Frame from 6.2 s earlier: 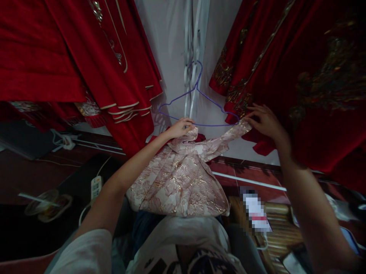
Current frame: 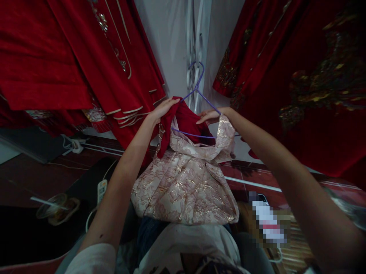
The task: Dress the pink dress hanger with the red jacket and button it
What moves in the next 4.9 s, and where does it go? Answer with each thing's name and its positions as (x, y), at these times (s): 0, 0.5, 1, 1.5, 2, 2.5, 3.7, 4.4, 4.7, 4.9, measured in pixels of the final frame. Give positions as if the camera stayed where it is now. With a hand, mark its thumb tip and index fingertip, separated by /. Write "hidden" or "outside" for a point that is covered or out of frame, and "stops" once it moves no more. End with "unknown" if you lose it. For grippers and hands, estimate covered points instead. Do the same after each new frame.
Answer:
red jacket with gold clasps: (186, 120) (199, 114) (201, 117) (205, 118) (203, 120) (199, 119) (199, 135) stops
left hand: (179, 99)/(179, 99) (181, 100)/(184, 103) (181, 101)/(184, 103) (187, 104)/(185, 107) (185, 117)/(183, 115) (192, 133)/(193, 127) (192, 132)/(192, 131) (192, 134)/(194, 134) stops
right hand: (197, 124)/(199, 124) (216, 97)/(216, 95) (223, 105)/(223, 99) (262, 101)/(261, 96) (235, 111)/(237, 106) (196, 123)/(199, 119) (191, 130)/(195, 128) (193, 134)/(195, 128) (195, 132)/(196, 126) (197, 133)/(196, 127)

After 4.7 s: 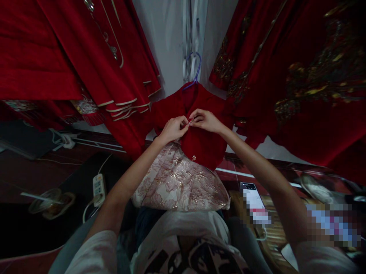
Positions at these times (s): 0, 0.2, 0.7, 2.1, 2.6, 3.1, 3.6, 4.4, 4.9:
left hand: (188, 127)/(189, 125) (190, 127)/(189, 126) (189, 128)/(190, 128) (174, 130)/(178, 130) (176, 131)/(177, 136) (176, 135)/(171, 131) (169, 130)/(168, 130) (170, 128)/(170, 127) (170, 128)/(169, 127)
right hand: (191, 125)/(191, 119) (192, 126)/(191, 120) (191, 126)/(189, 117) (176, 139)/(181, 129) (179, 138)/(182, 134) (181, 143)/(181, 138) (176, 135)/(177, 133) (174, 130)/(174, 128) (173, 129)/(172, 128)

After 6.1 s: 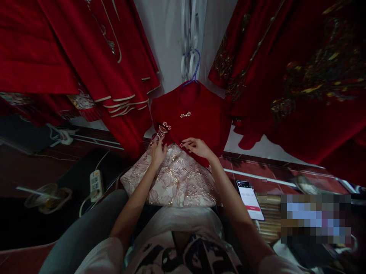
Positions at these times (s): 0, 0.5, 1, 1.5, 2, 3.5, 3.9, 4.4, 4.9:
left hand: (166, 145)/(164, 138) (166, 137)/(160, 133) (166, 138)/(163, 135) (168, 146)/(164, 142) (168, 143)/(166, 140) (171, 144)/(172, 140) (171, 144)/(170, 141) (170, 142)/(168, 141) (170, 141)/(168, 141)
right hand: (184, 145)/(182, 143) (180, 151)/(183, 147) (181, 151)/(183, 146) (171, 144)/(170, 141) (172, 141)/(171, 140) (175, 147)/(176, 138) (174, 148)/(174, 138) stops

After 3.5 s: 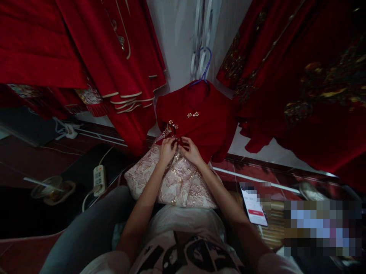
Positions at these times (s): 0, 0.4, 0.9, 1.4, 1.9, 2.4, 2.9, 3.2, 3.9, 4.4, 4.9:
left hand: (176, 143)/(177, 139) (176, 143)/(175, 140) (175, 141)/(173, 140) (175, 140)/(173, 140) (173, 142)/(173, 142) (175, 124)/(174, 127) (171, 125)/(173, 126) (173, 125)/(174, 126) (179, 122)/(182, 122) (196, 115)/(196, 113) (200, 116)/(200, 115)
right hand: (180, 146)/(181, 138) (179, 147)/(180, 137) (179, 148)/(179, 138) (179, 149)/(178, 138) (177, 148)/(179, 140) (183, 146)/(185, 143) (187, 145)/(190, 144) (188, 145)/(190, 144) (188, 146)/(191, 144) (189, 146)/(195, 146) (190, 144)/(196, 144)

